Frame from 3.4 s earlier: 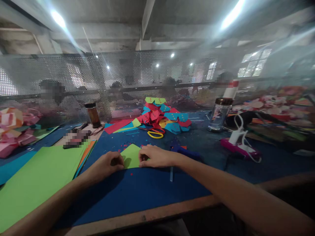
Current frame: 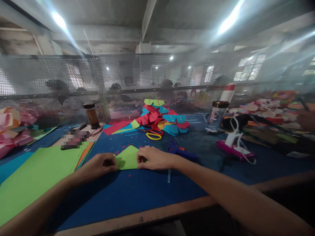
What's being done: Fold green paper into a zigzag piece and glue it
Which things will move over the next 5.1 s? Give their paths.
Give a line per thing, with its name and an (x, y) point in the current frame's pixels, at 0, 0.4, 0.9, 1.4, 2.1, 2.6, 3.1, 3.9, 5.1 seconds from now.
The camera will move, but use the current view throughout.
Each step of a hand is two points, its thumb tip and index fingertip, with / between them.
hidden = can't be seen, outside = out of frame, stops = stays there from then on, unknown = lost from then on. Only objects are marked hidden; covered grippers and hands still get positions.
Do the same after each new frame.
left hand: (118, 167)/(114, 169) (118, 166)/(114, 168) (118, 167)/(115, 170) (117, 168)/(117, 171) (116, 168)/(114, 170) (116, 168)/(114, 170) (115, 168)/(114, 169) (113, 168)/(111, 171) (112, 168)/(110, 170)
right hand: (138, 168)/(140, 165) (136, 169)/(138, 165) (137, 168)/(138, 166) (138, 168)/(138, 166) (141, 166)/(139, 167) (146, 166)/(144, 166) (153, 164)/(149, 165) (153, 163)/(151, 164) (152, 162)/(151, 163)

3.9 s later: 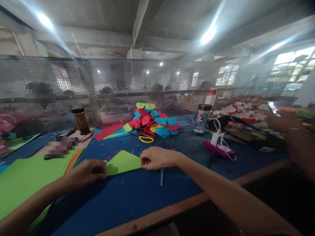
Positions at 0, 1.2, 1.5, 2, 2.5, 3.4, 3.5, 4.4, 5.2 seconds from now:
left hand: (104, 175)/(102, 178) (103, 175)/(101, 177) (102, 174)/(100, 176) (104, 174)/(100, 177) (114, 172)/(112, 176) (115, 173)/(115, 175) (116, 173)/(116, 175) (117, 172)/(118, 175) (101, 175)/(101, 178)
right hand: (146, 166)/(144, 168) (145, 165)/(143, 166) (145, 165)/(144, 166) (138, 169)/(139, 168) (136, 169)/(136, 168) (130, 171)/(130, 170) (131, 170)/(130, 170) (129, 171)/(128, 170) (141, 168)/(138, 169)

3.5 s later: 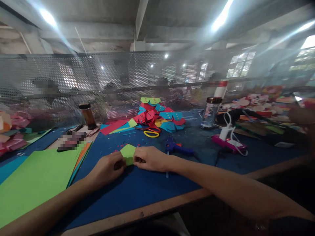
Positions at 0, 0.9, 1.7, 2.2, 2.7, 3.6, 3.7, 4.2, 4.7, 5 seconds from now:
left hand: (123, 165)/(123, 168) (124, 165)/(125, 167) (109, 167)/(109, 169) (105, 168)/(104, 171) (103, 168)/(102, 171) (104, 168)/(100, 170) (103, 169)/(100, 170) (101, 170)/(98, 171) (101, 170)/(100, 169) (101, 169)/(104, 170)
right hand: (137, 163)/(136, 164) (135, 164)/(135, 163) (147, 162)/(144, 162) (152, 160)/(149, 161) (151, 160)/(151, 159) stops

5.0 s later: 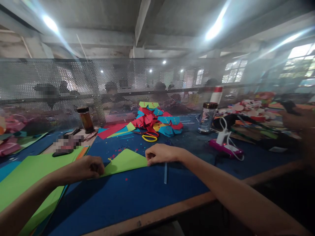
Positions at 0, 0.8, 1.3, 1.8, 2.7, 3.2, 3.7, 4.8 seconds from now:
left hand: (97, 175)/(101, 176) (115, 171)/(111, 172) (116, 171)/(112, 173) (115, 170)/(115, 173) (115, 170)/(114, 175) (116, 171)/(115, 175) (116, 170)/(116, 174) (119, 169)/(120, 171)
right hand: (149, 166)/(150, 163) (148, 166)/(150, 163) (149, 166)/(151, 164) (151, 166)/(149, 164) (155, 164)/(152, 164) (154, 164)/(153, 164) (155, 164)/(153, 163) (135, 166)/(138, 165)

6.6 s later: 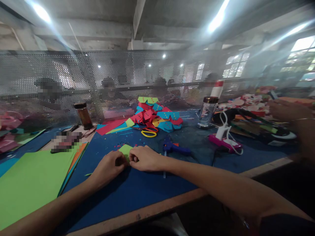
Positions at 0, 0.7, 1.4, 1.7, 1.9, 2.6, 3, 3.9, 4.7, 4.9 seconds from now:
left hand: (125, 163)/(126, 165) (124, 164)/(126, 166) (122, 164)/(123, 167) (121, 165)/(121, 167) (119, 166)/(120, 167) (117, 167)/(116, 167) (111, 168)/(111, 168) (101, 171)/(100, 171) (93, 173)/(93, 170) (92, 173)/(91, 170)
right hand: (132, 163)/(132, 163) (136, 162)/(136, 163) (139, 161)/(139, 162) (141, 161)/(141, 161) (141, 161)/(141, 161) (143, 160)/(143, 161) (145, 159)/(145, 160) (150, 158)/(149, 158) (154, 159)/(152, 158) (156, 159)/(152, 159)

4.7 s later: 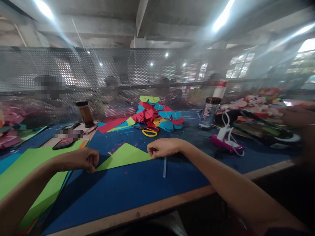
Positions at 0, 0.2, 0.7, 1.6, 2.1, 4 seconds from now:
left hand: (93, 170)/(94, 167) (92, 170)/(92, 167) (91, 171)/(91, 168) (114, 165)/(115, 164) (116, 163)/(115, 167) unknown
right hand: (155, 159)/(152, 157) (156, 158)/(152, 158) (160, 157)/(153, 158) (139, 162)/(139, 160) stops

